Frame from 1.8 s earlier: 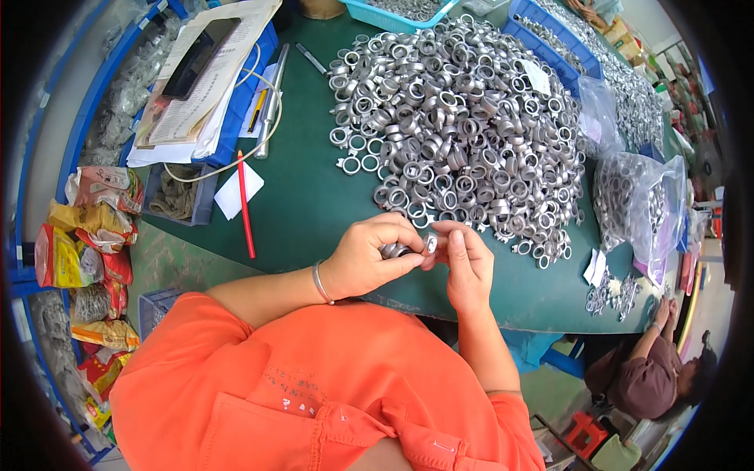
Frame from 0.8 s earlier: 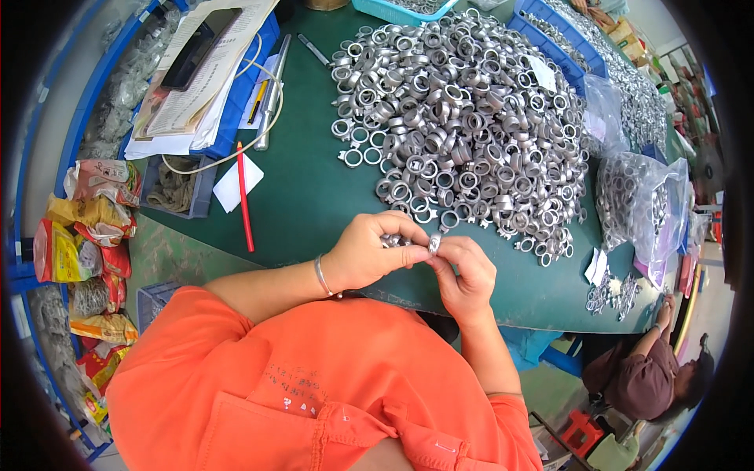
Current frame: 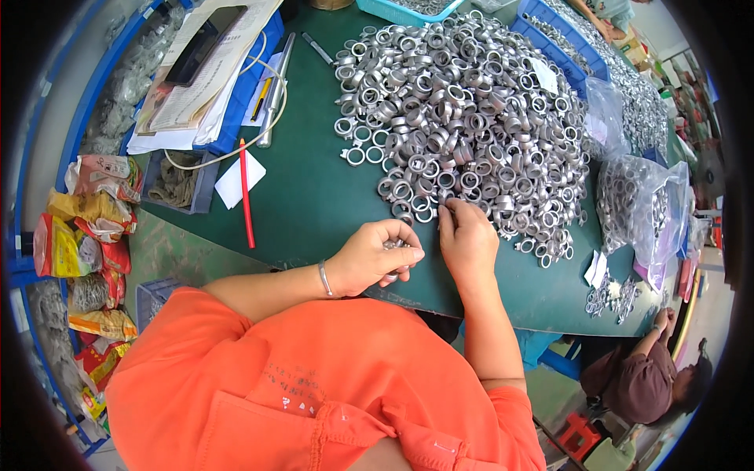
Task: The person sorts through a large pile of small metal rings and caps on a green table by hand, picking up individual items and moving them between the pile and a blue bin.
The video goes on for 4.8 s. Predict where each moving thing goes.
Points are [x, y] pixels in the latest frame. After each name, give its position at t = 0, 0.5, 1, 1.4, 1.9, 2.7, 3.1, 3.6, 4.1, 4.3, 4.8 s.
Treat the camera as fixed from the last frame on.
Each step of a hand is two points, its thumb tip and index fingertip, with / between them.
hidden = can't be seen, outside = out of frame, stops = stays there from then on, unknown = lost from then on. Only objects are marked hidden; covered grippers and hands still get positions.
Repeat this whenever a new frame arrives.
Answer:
handful of silver rings: [395, 245] [398, 243] [395, 243] [396, 242] [400, 254] [389, 246] [393, 243] [404, 255] [390, 230] hidden hidden
silver metal ring: [445, 227] [436, 243] [465, 256] hidden hidden hidden hidden hidden hidden hidden hidden
silver metal ring: hidden [445, 223] [445, 223] [446, 222] [438, 251] hidden hidden hidden hidden hidden hidden
silver metal ring: hidden hidden hidden hidden hidden [459, 211] [445, 223] [438, 250] [452, 247] hidden hidden
left hand: [419, 251]/[415, 253] [423, 255]/[426, 243] [419, 254]/[414, 250] [419, 252]/[415, 251] [424, 265]/[430, 255] [415, 260]/[416, 252] [419, 256]/[418, 249] [425, 263]/[429, 255] [421, 232]/[417, 219] [467, 271]/[469, 258] [417, 205]/[411, 175]
right hand: [448, 212]/[453, 204] [439, 251]/[437, 244] [473, 271]/[477, 242] [444, 238]/[448, 227] [445, 249]/[436, 241] [474, 251]/[478, 243] [452, 234]/[452, 234] [448, 247]/[436, 248] [456, 256]/[450, 234] [471, 227]/[446, 214] [545, 346]/[538, 348]

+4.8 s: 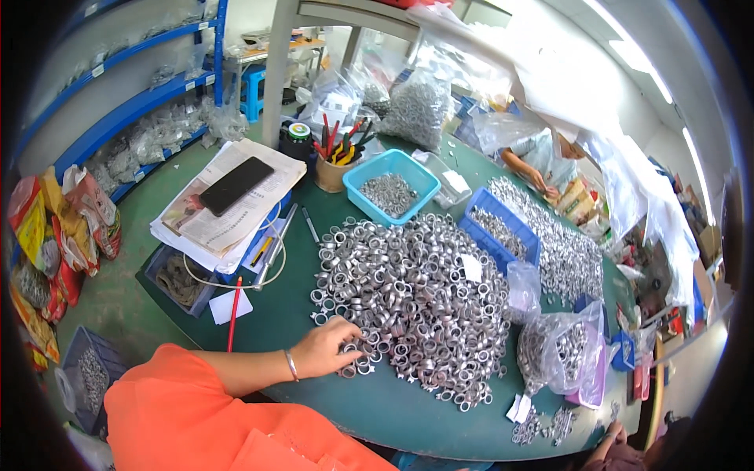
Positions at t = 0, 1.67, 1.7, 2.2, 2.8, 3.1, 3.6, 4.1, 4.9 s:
silver metal ring: hidden [396, 396] [396, 396] [386, 402] [386, 410] [387, 410] hidden hidden hidden
silver metal ring: hidden hidden hidden [381, 386] [381, 386] [381, 386] [383, 390] [378, 402] hidden
left hand: [360, 359]/[359, 338] [357, 373]/[365, 366] [357, 374]/[364, 368] [375, 409]/[377, 404] [374, 412]/[375, 407] [371, 407]/[370, 404] [367, 397]/[363, 401] [366, 412]/[371, 404] [358, 397]/[357, 393]
right hand: outside [417, 407]/[420, 400] [413, 408]/[416, 402] [388, 411]/[388, 409] [397, 404]/[385, 398] [399, 409]/[392, 400] [382, 399]/[384, 395] [396, 403]/[386, 397] [366, 394]/[371, 390]

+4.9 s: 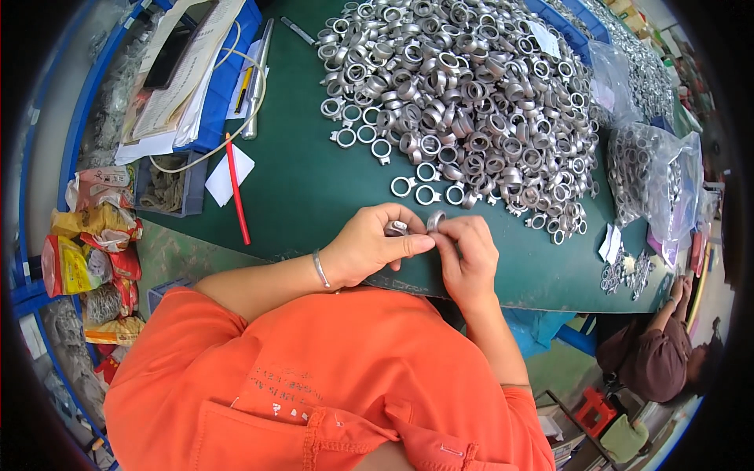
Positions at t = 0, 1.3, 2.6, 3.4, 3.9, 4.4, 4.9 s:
silver metal ring: [455, 194] [457, 198] [448, 244] [443, 247] [442, 249] stops
handful of silver rings: [397, 228] [398, 242] [403, 241] [400, 239] [400, 241] [402, 247] [402, 248]
left hand: [426, 243]/[424, 236] [419, 228]/[422, 233] [434, 255]/[438, 248] [425, 248]/[435, 239] [427, 251]/[435, 240] [427, 258]/[434, 248] [425, 258]/[435, 248]
right hand: [435, 235]/[441, 229] [456, 212]/[461, 202] [451, 248]/[448, 233] [435, 254]/[453, 247] [435, 255]/[453, 247] [437, 255]/[444, 245] [437, 257]/[446, 245]

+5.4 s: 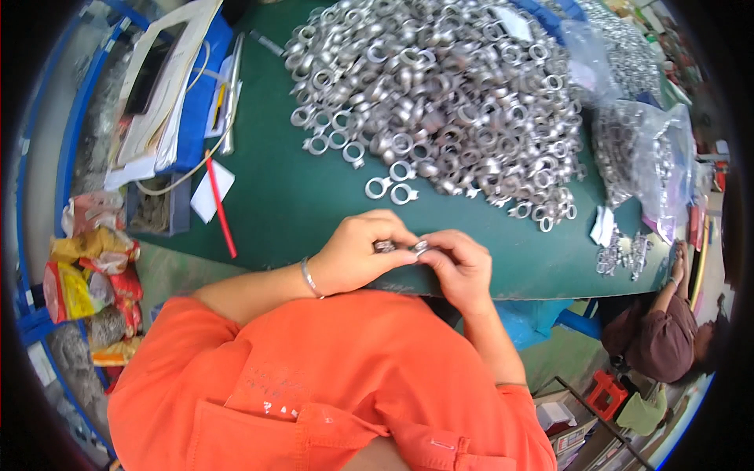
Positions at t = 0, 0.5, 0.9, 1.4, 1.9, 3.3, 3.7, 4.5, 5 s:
handful of silver rings: [384, 246] [380, 237] [374, 232] [383, 235] [385, 233] [388, 234] [398, 243] [390, 255] [388, 229]
silver metal ring: hidden hidden [437, 191] [421, 226] [431, 233] hidden hidden hidden hidden
silver metal ring: hidden hidden hidden hidden hidden hidden hidden [450, 188] [424, 225]
left hand: [410, 257]/[414, 246] [407, 245]/[409, 238] [403, 238]/[404, 234] [414, 240]/[412, 231] [407, 229]/[413, 232] [412, 246]/[410, 240] [423, 256]/[422, 250] [409, 231]/[412, 233] [419, 238]/[418, 236]
right hand: [425, 253]/[425, 244] [675, 158]/[679, 145] [443, 194]/[445, 185] [435, 232]/[434, 224] [427, 245]/[437, 225] [438, 239]/[426, 235] [436, 240]/[426, 242] [450, 188]/[461, 185] [434, 243]/[440, 240]

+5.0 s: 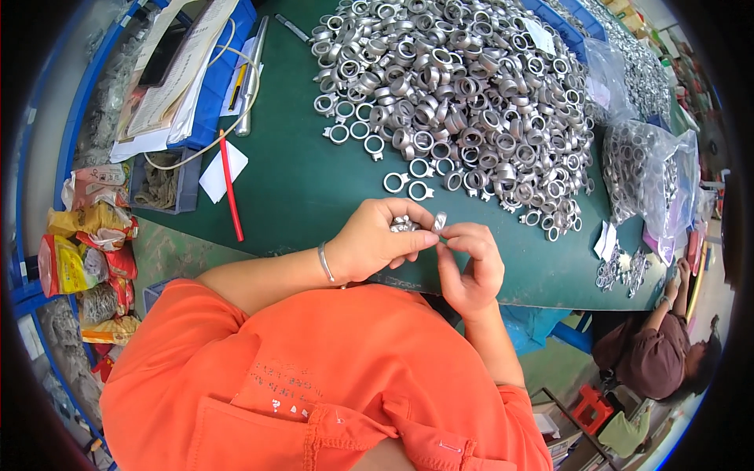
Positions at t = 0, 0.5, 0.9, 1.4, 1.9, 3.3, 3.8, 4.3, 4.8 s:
handful of silver rings: [403, 225] [399, 221] [390, 254] [399, 233] [382, 235] [378, 226] [386, 228] [390, 239] [378, 223]
silver metal ring: [454, 181] [454, 181] [457, 182] [439, 229] [469, 221] hidden hidden hidden hidden
silver metal ring: [418, 190] [418, 190] [418, 190] [418, 190] [418, 190] hidden [426, 228] [428, 236] hidden
left hand: [433, 236]/[431, 234] [422, 225]/[431, 218] [416, 226]/[422, 231] [422, 242]/[428, 234] [405, 229]/[406, 226] [404, 229]/[404, 228] [408, 243]/[414, 233] [409, 246]/[414, 240] [403, 229]/[399, 226]
right hand: [446, 242]/[454, 240] [443, 242]/[445, 228] [454, 190]/[460, 188] [449, 230]/[448, 224] [457, 223]/[462, 207] [420, 188]/[424, 178] [428, 237]/[428, 230] [446, 223]/[432, 222] [464, 203]/[462, 195]

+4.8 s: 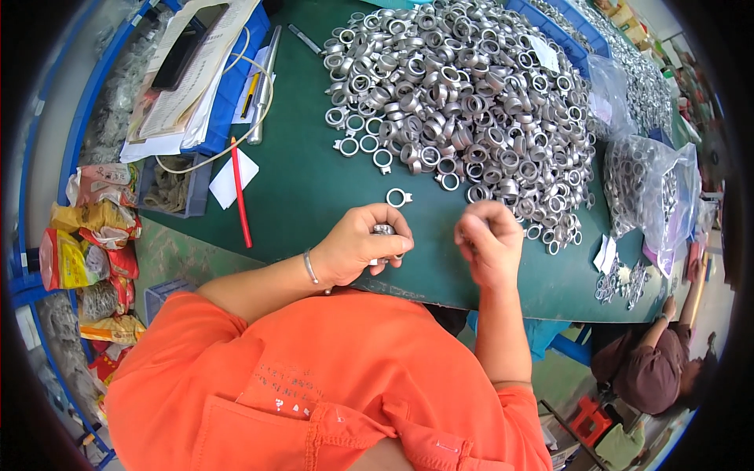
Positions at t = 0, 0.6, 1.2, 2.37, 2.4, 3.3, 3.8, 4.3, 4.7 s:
handful of silver rings: [384, 234] [388, 229] [396, 239] [538, 335] [531, 335] hidden hidden hidden hidden
silver metal ring: [450, 181] [434, 231] [431, 241] hidden hidden hidden hidden hidden hidden
silver metal ring: hidden hidden hidden hidden hidden [435, 225] [445, 245] [444, 248] [410, 239]
left hand: [408, 241]/[404, 238] [417, 239]/[415, 234] [421, 252]/[423, 242] [375, 156]/[379, 132] [362, 145]/[362, 117] [409, 216]/[414, 205] [433, 258]/[436, 250] [424, 235]/[437, 231] [412, 222]/[425, 226]
right hand: [467, 216]/[465, 208] [434, 243]/[439, 239] [437, 250]/[438, 246] [555, 335]/[552, 321] [549, 337]/[544, 323] [425, 239]/[436, 232] [457, 246]/[454, 230] [444, 254]/[448, 236] [451, 212]/[456, 201]

